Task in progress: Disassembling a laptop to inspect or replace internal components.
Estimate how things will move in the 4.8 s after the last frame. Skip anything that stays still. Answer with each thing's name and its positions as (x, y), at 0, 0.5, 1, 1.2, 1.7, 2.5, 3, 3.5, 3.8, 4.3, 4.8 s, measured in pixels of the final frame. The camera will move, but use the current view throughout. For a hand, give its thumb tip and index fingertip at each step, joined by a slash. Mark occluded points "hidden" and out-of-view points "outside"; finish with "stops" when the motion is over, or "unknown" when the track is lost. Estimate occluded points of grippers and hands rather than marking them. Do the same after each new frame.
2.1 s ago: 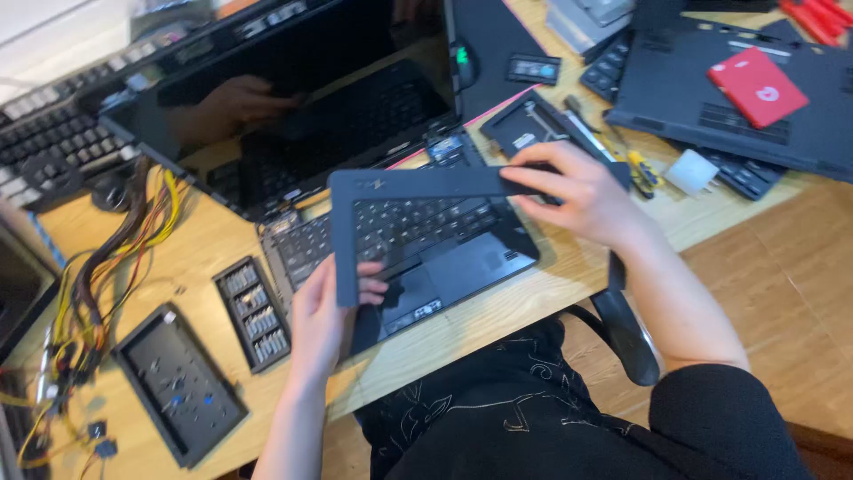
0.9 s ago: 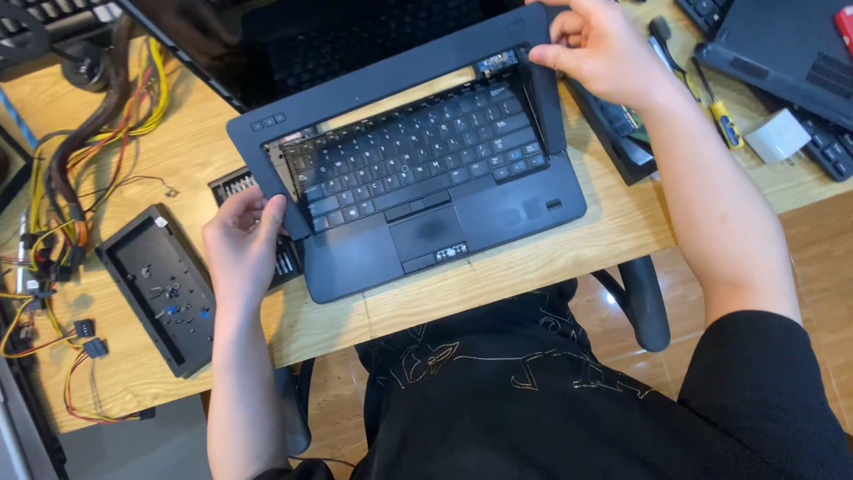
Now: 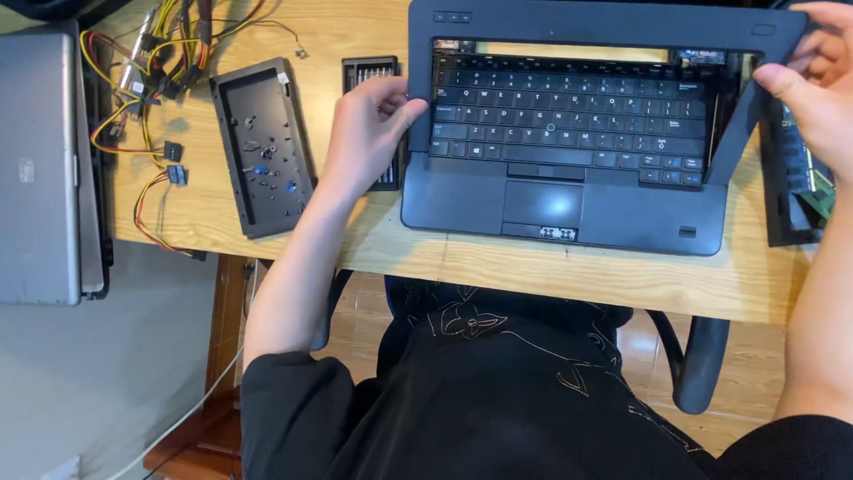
black keyboard bezel frame: (600, 24) (595, 31) (581, 43) (580, 46) (575, 41) (567, 41) stops
left hand: (422, 105)/(419, 91) (430, 113)/(422, 93) (428, 111)/(429, 79) (431, 111)/(433, 77) (436, 108)/(463, 56) (428, 123)/(436, 82) (424, 140)/(436, 106) (408, 146)/(424, 109) (417, 147)/(419, 114) (429, 149)/(422, 127) (436, 148)/(420, 104)
right hand: (774, 84)/(799, 39) (749, 80)/(784, 30) (748, 102)/(755, 70) (737, 98)/(747, 78) (722, 166)/(723, 135) outside outside (732, 140)/(743, 124) (841, 110)/(829, 92) (846, 106)/(838, 99) (454, 125)/(419, 90)

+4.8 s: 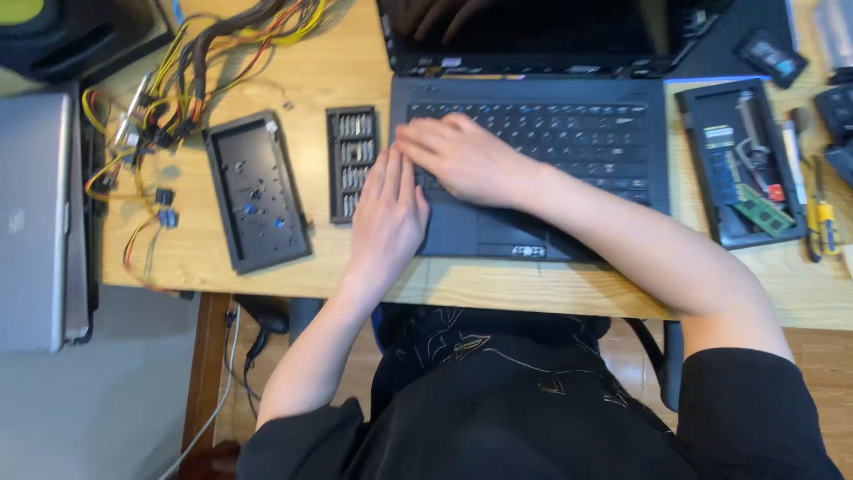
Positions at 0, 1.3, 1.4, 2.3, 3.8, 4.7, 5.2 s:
left hand: (416, 191)/(400, 152) (399, 142)/(406, 113) (398, 121)/(397, 109) (420, 105)/(382, 93) (415, 100)/(391, 83) (407, 94)/(378, 95) (398, 117)/(365, 102)
right hand: (431, 170)/(399, 141) (451, 115)/(415, 102) (461, 111)/(415, 102) (490, 100)/(447, 81) (650, 95)/(584, 94) (797, 115)/(742, 93) outside

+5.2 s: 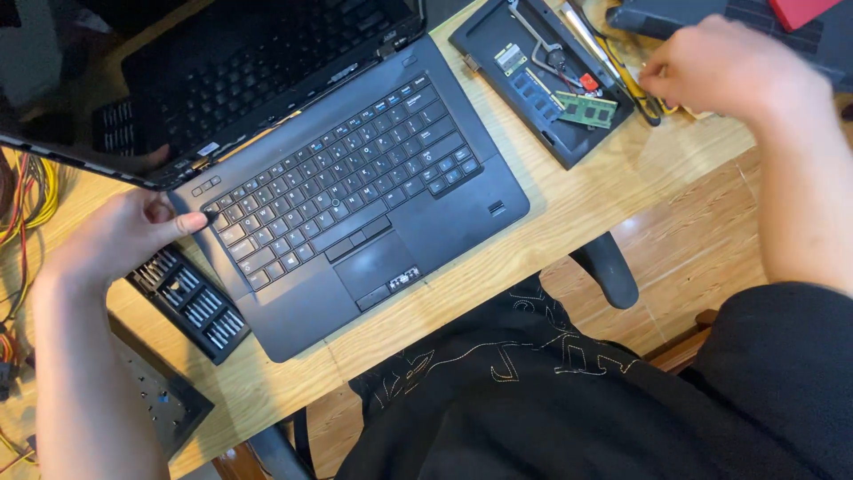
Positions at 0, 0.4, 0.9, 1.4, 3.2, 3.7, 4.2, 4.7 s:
black keyboard bezel frame: (309, 132) (287, 120) stops
black laptop bottom cover: (726, 20) (726, 20) hidden hidden hidden hidden outside outside
left hand: (204, 226)/(163, 232) (207, 241)/(171, 239) (265, 314)/(231, 300) (227, 311)/(166, 300) (362, 267)/(354, 238) (374, 263)/(368, 235) (395, 275)/(366, 228) (393, 275)/(366, 230)
right hand: (656, 78)/(647, 76) (628, 100)/(628, 90) (500, 167)/(487, 160) (458, 190)/(446, 177) unknown

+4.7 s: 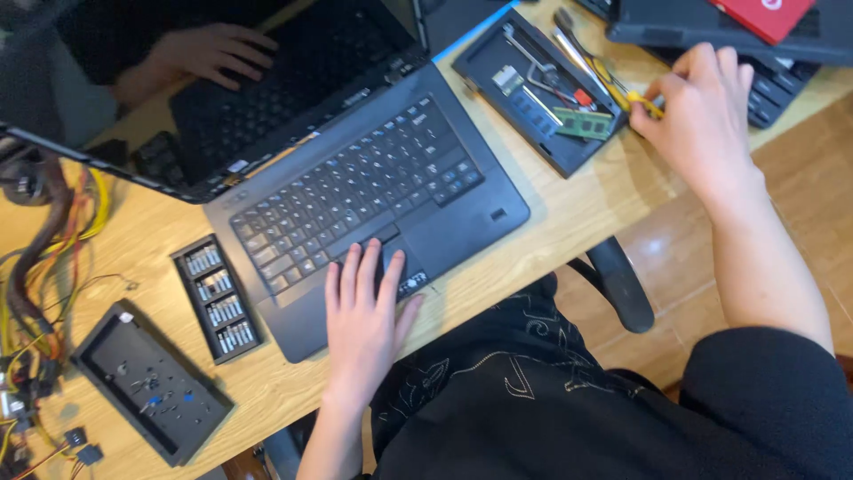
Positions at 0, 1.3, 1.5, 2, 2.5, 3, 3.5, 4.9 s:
yellow-handled screwdriver: (642, 103) (402, 77) (364, 85) (270, 159) (153, 227) (151, 269) (187, 325) (219, 175)
left hand: (417, 295)/(393, 251) (472, 294)/(462, 254) (471, 294)/(461, 251) (466, 298)/(454, 255) (293, 322)/(273, 313) (293, 323)/(268, 314) (293, 321)/(266, 313) (296, 315)/(276, 308)
right hand: (647, 113)/(659, 106) (407, 85)/(402, 74) (375, 92)/(366, 82) (289, 156)/(279, 151) (192, 229)/(176, 221) (186, 259)/(172, 254) (226, 305)/(211, 303) (252, 173)/(245, 169)

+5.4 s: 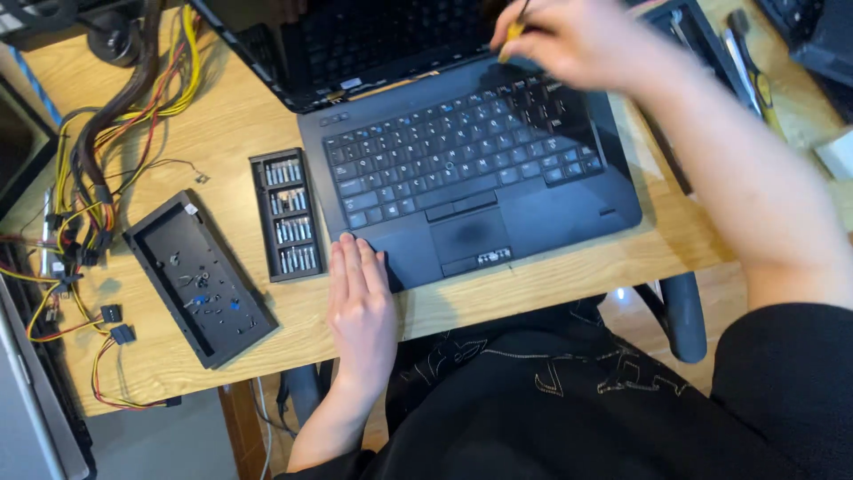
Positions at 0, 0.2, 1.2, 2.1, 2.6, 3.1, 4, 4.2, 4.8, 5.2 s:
yellow-handled screwdriver: (514, 29) (566, 25) (812, 131) (804, 146) stops
left hand: (377, 250)/(356, 238) (376, 252)/(357, 241) (382, 262)/(368, 242) (490, 281)/(497, 258) (489, 284)/(493, 264) (482, 281)/(495, 256) (477, 277)/(490, 254) (467, 275)/(483, 253) (370, 124)/(349, 68) (341, 90)/(317, 28)
right hand: (508, 49)/(501, 42) (562, 39)/(561, 38) (792, 143)/(815, 125) (559, 52)/(577, 24) unknown

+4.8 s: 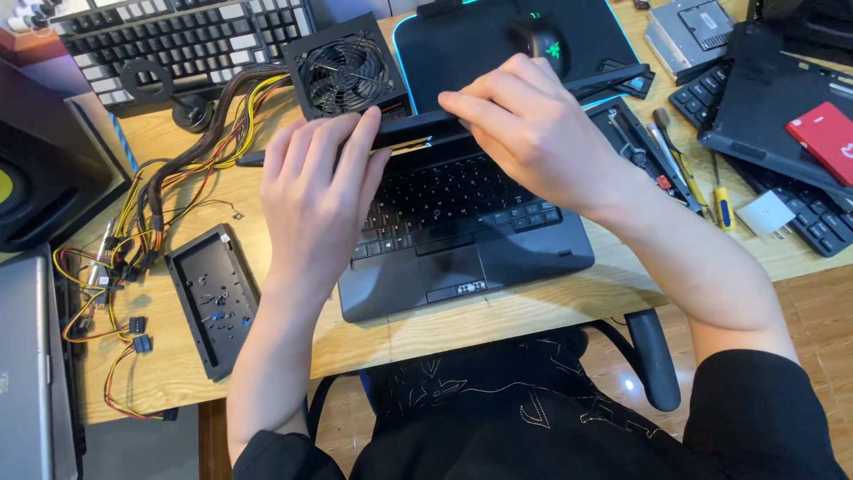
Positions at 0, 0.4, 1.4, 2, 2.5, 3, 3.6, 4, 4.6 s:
black Dell laptop: (456, 207) (449, 212) (444, 209) (445, 208) (459, 199) (461, 206) (456, 210) (458, 208) (487, 191)
left hand: (382, 153)/(371, 114) (366, 134)/(356, 94) (371, 129)/(355, 87) (369, 135)/(354, 95) (403, 233)/(389, 197) (425, 303)/(422, 274) (430, 309)/(426, 284) (443, 303)/(432, 277) (459, 279)/(480, 226)
right hand: (473, 124)/(450, 98) (528, 95)/(515, 79) (514, 112)/(522, 90) (514, 114)/(521, 96) (529, 202)/(515, 180) (530, 283)/(516, 258) (524, 292)/(509, 270) (576, 243)/(587, 211) (619, 277)/(640, 209)

